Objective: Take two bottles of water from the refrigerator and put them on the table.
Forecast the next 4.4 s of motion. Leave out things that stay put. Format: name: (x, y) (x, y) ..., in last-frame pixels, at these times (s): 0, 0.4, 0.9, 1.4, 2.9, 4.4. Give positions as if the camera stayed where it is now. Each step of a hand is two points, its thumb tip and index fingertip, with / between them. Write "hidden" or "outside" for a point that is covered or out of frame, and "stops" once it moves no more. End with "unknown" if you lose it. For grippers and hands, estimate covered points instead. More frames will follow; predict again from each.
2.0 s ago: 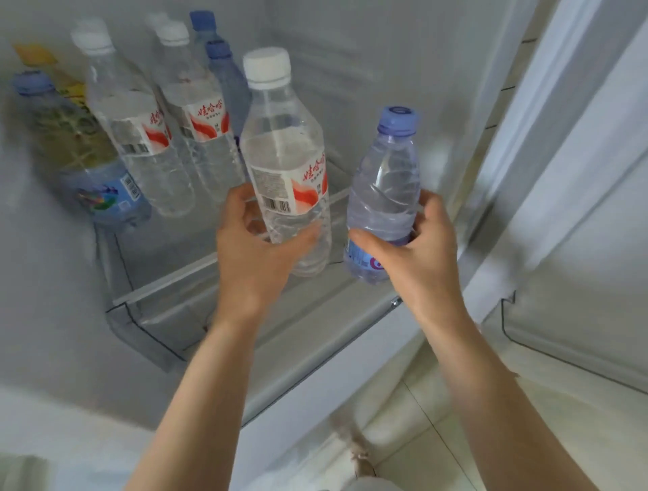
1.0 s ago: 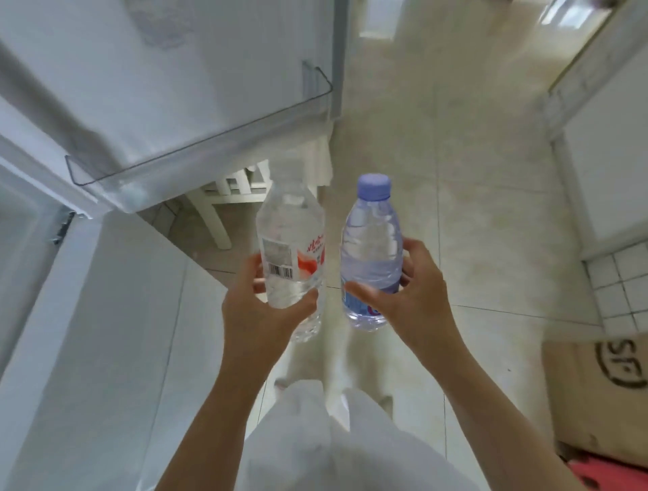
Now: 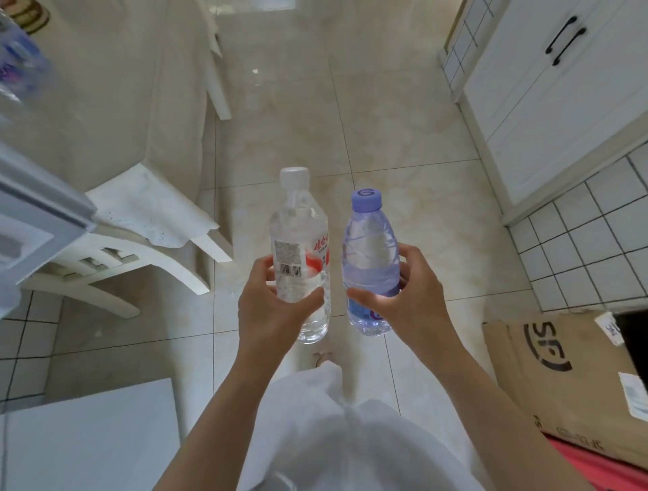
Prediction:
white-capped water bottle with red label: (301, 258) (305, 155) (296, 79) (197, 48) (12, 33) (31, 50)
blue-capped, blue-tinted water bottle: (370, 263) (371, 85) outside outside outside outside
left hand: (325, 291)/(290, 258) (327, 179)/(296, 158) (321, 92)/(290, 86) (223, 56)/(197, 57) (44, 32)/(3, 31) (51, 44)/(22, 60)
right hand: (346, 293)/(380, 251) (352, 170)/(380, 146) (344, 63)/(353, 42) (236, 26)/(239, 8) (37, 11)/(47, 24) (48, 31)/(20, 5)

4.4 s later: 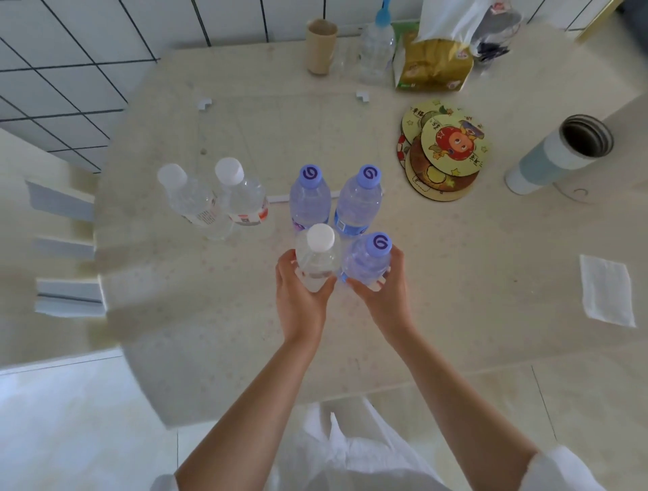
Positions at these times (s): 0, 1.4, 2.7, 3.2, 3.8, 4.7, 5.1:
blue-capped, blue-tinted water bottle: (368, 259) outside hidden hidden hidden hidden hidden
left hand: (334, 278)/(297, 253) outside outside outside outside outside unknown
right hand: (347, 279)/(374, 245) outside outside outside outside outside outside

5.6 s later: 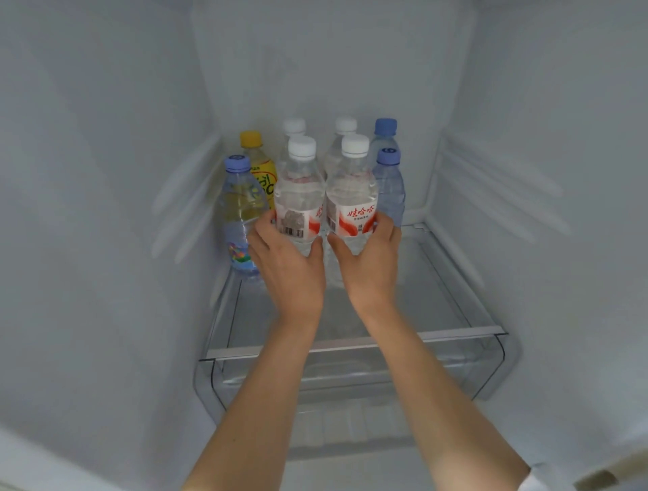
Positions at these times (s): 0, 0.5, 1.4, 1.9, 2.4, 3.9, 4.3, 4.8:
white-capped water bottle with red label: (301, 211) (299, 235) (337, 471) outside hidden hidden hidden hidden
white-capped water bottle with red label: (352, 208) (366, 226) (475, 489) outside hidden hidden hidden hidden
left hand: (321, 238)/(273, 214) (324, 256)/(274, 223) outside outside unknown
right hand: (330, 234)/(371, 211) (342, 259)/(380, 232) outside outside unknown

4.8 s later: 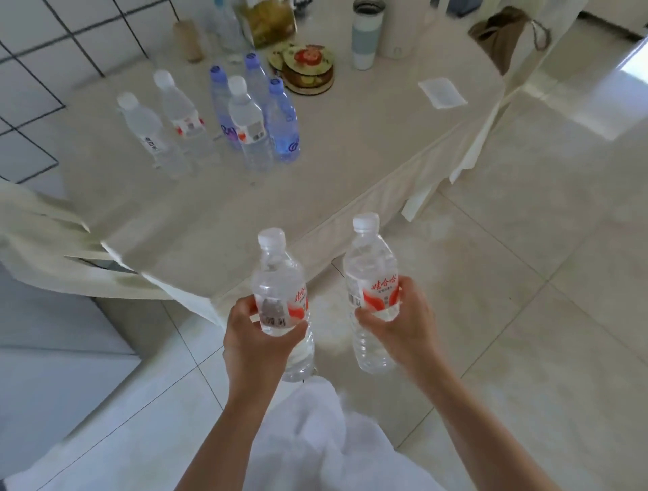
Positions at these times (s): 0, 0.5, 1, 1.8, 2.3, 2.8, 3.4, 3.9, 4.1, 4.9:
white-capped water bottle with red label: (282, 304) (196, 192) (163, 152) (169, 157) (168, 155) (170, 152) (170, 152) (170, 152) hidden hidden
white-capped water bottle with red label: (372, 294) (263, 171) (208, 141) (209, 147) (208, 146) (203, 142) (203, 142) (203, 142) hidden hidden
left hand: (308, 325)/(269, 303) (224, 205)/(185, 198) (196, 162)/(160, 163) (198, 158)/(155, 163) (189, 166)/(155, 160) (183, 193)/(176, 189) (245, 311)/(238, 303) outside outside outside
right hand: (356, 314)/(380, 287) (252, 192)/(268, 169) (208, 161)/(218, 133) (198, 162)/(212, 133) (200, 161)/(214, 138) (216, 177)/(223, 162) (252, 260)/(244, 253) outside/(202, 488) outside outside

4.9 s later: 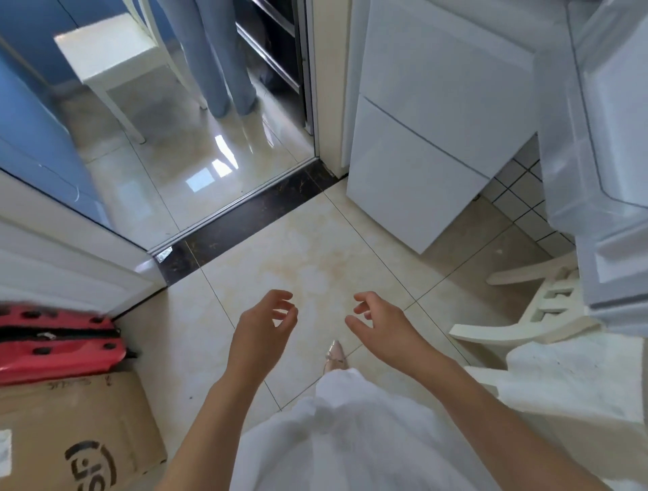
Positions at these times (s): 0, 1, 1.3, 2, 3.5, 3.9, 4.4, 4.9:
blue-capped, blue-tinted water bottle: hidden hidden outside outside outside outside (458, 7) (392, 115)
blue-capped, blue-tinted water bottle: hidden hidden outside outside outside outside (523, 4) (403, 142)
left hand: (293, 310)/(292, 298) (374, 34)/(382, 26) outside outside outside outside outside (361, 43)/(376, 12)
right hand: (346, 313)/(353, 292) (411, 29)/(424, 24) outside outside outside outside outside (361, 30)/(386, 55)

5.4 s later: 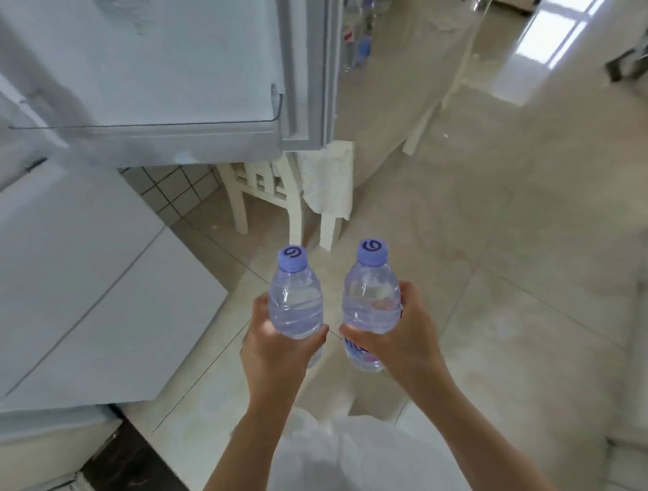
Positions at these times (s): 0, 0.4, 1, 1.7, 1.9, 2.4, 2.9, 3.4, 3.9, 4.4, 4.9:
blue-capped, blue-tinted water bottle: (297, 302) (413, 257) (429, 121) (444, 54) (431, 45) (381, 30) (369, 37) (373, 47) stops
blue-capped, blue-tinted water bottle: (371, 304) (481, 271) (488, 135) (484, 48) (469, 35) (412, 16) (395, 7) (390, 30) (388, 43) stops
left hand: (325, 331)/(294, 313) (431, 289)/(398, 255) (441, 146)/(417, 130) (456, 70)/(433, 61) (445, 59)/(422, 54) (396, 45)/(376, 35) (383, 45)/(361, 38) (383, 57)/(366, 41) (384, 57)/(368, 48) (388, 57)/(367, 43) (387, 60)/(368, 59)
right hand: (339, 332)/(377, 293) (451, 288)/(484, 267) (464, 146)/(492, 134) (471, 62)/(485, 47) (458, 47)/(470, 33) (407, 30)/(414, 12) (389, 22)/outside (387, 39)/(395, 30) (387, 53)/(385, 40) (388, 48)/(388, 29) (402, 51)/(398, 42)

